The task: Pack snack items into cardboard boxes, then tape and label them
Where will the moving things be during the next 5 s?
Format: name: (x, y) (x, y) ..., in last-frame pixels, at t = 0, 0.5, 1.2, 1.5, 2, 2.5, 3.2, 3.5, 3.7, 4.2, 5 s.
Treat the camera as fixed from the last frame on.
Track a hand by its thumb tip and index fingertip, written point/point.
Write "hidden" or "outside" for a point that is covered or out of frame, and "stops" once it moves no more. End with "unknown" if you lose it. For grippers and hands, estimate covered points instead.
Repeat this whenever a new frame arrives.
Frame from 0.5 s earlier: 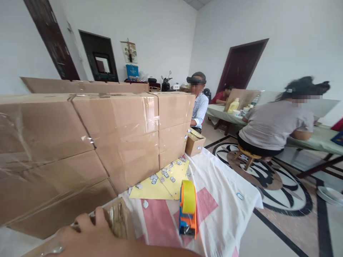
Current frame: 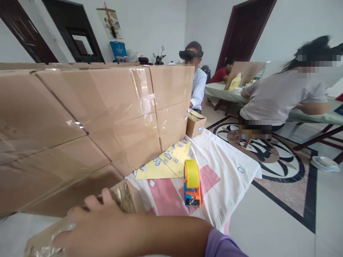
taped cardboard box: (110, 208) (100, 220) (86, 236) (90, 233) (93, 230) (97, 228) (96, 232) (96, 231) (96, 231) (94, 230) (95, 226)
small white and blue label sticker: hidden hidden hidden hidden hidden hidden hidden (156, 169) (156, 168) (147, 179) (142, 201)
right hand: outside/(55, 246) (110, 192)/(107, 191) (173, 156)/(168, 152) (176, 160)/(172, 159) (176, 150)/(173, 150) (171, 147)/(167, 147) (152, 176)/(156, 164) (152, 171)/(151, 170) (153, 171)/(153, 165) (147, 179)/(148, 175) (144, 205)/(135, 205)

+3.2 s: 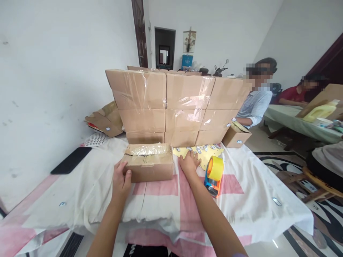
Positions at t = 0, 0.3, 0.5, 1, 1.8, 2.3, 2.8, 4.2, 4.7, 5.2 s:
taped cardboard box: (148, 162) (148, 162) (147, 163) (146, 161) (145, 161) (136, 160) stops
small white and blue label sticker: hidden (188, 152) (189, 151) (181, 153) (174, 163) (169, 160) stops
left hand: (129, 171)/(126, 162) (129, 171)/(126, 162) (128, 171)/(124, 162) (128, 172)/(124, 161) (127, 173)/(120, 162) (132, 175)/(120, 165) (131, 175)/(117, 163) (132, 181)/(117, 164) stops
right hand: (182, 156)/(188, 151) (185, 152)/(183, 152) (186, 151)/(187, 148) (182, 152)/(182, 152) (175, 166)/(170, 163) (170, 169)/(163, 166) (170, 169)/(167, 161) (169, 162)/(166, 157) (170, 163)/(169, 157) (171, 162)/(170, 157)

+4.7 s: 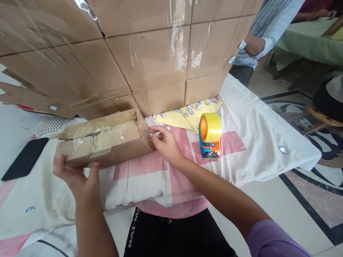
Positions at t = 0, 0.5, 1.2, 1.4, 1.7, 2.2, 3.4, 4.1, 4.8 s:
taped cardboard box: (105, 141) (104, 140) (106, 140) (105, 140) (103, 141) (105, 140) (286, 94) (258, 104) (258, 104)
small white and blue label sticker: (283, 150) (283, 150) (283, 150) (283, 150) (283, 150) (283, 150) hidden (256, 146) (270, 136)
left hand: (103, 167)/(64, 155) (103, 166)/(62, 155) (103, 166)/(63, 154) (104, 166)/(64, 154) (103, 166)/(65, 157) (101, 166)/(62, 156) (115, 162)/(89, 141) (118, 162)/(103, 142) (117, 160)/(109, 144)
right hand: (150, 135)/(147, 128) (152, 134)/(149, 127) (153, 137)/(147, 136) (152, 138)/(146, 137) (152, 142)/(141, 142) (153, 136)/(150, 126) (282, 127)/outside (261, 150)/(259, 148) (271, 139)/(263, 143)

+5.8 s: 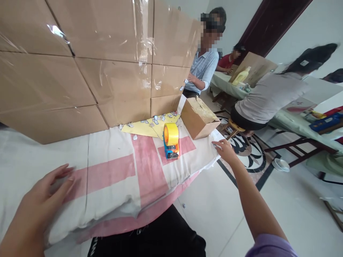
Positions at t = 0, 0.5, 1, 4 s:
small white and blue label sticker: (214, 143) (213, 137) (215, 133) (188, 107)
left hand: (75, 175)/(70, 166) (76, 177)/(75, 171) (77, 175)/(76, 172) unknown
right hand: (217, 146)/(214, 143) (214, 138)/(216, 139) (208, 131)/(211, 132) (155, 152)/(147, 157)

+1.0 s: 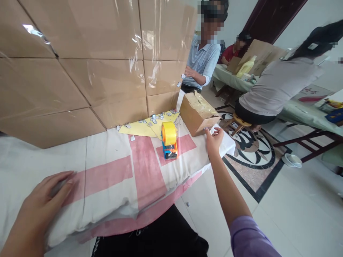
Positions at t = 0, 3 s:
small white and blue label sticker: (215, 130) (179, 105)
right hand: (208, 129)/(212, 129) (147, 155)/(140, 160)

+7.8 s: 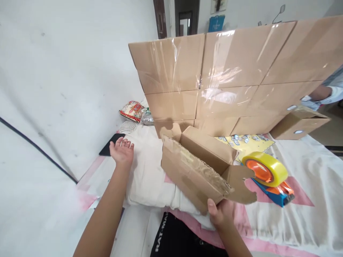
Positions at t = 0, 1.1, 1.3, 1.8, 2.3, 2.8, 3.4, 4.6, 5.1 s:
cardboard box with open flaps: hidden (183, 154) (183, 151) (179, 152) (175, 152) (170, 153) (173, 158) (170, 157) (175, 153)
red and clear snack bag: (132, 111) (132, 111) (132, 111) (126, 105) (118, 99) (82, 86) (174, 144) (174, 144) (178, 146)
left hand: (111, 140)/(123, 139) (137, 147)/(136, 147) (141, 131)/(141, 132) unknown

